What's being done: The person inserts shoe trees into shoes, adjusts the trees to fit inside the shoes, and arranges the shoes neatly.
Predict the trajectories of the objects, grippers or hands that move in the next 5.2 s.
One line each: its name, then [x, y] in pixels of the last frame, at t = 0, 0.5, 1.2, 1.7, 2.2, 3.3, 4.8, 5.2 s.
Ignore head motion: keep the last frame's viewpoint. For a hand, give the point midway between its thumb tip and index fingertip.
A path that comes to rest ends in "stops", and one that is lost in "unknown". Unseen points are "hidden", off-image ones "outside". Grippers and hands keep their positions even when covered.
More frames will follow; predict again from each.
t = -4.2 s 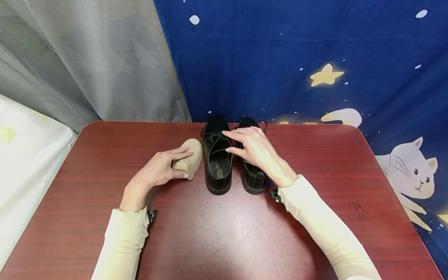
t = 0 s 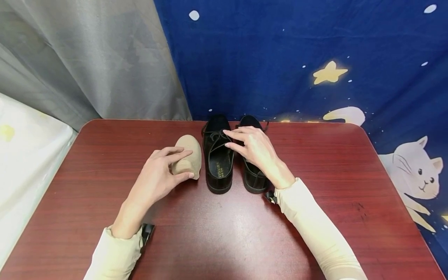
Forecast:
beige foam shoe tree: [187, 157] [192, 160] [195, 163] [196, 164] [203, 169] [213, 175] [219, 171] [220, 169]
left hand: [188, 164] [192, 166] [196, 170] [198, 172] [204, 177] [212, 182] [221, 176] [223, 175]

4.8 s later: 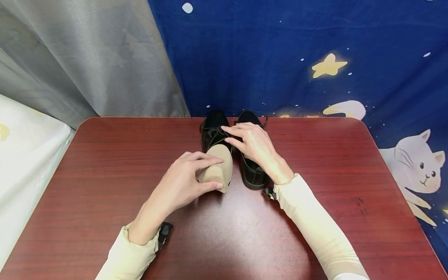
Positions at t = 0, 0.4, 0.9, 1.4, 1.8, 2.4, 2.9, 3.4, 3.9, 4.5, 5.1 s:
beige foam shoe tree: [216, 168] [217, 166] [218, 165] [219, 164] [220, 164] [219, 161] [219, 161] [219, 160] stops
left hand: [218, 173] [220, 172] [221, 171] [222, 168] [223, 168] [222, 164] [219, 163] [217, 163] [217, 161] [217, 158] [212, 159]

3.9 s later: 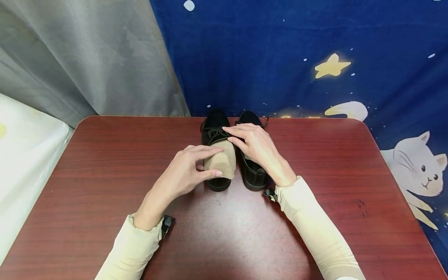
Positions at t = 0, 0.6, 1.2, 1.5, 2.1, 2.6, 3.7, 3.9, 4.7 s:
left hand: [218, 162] [218, 159] [213, 159] [215, 158] [215, 157] [214, 157] [215, 154] stops

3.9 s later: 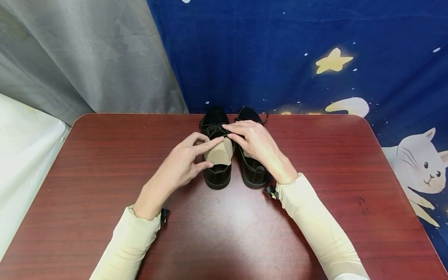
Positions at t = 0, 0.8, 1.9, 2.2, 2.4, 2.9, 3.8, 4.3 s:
left hand: [214, 153] [213, 149] [213, 145] [213, 144] [213, 144] [211, 142] [210, 142] [213, 140]

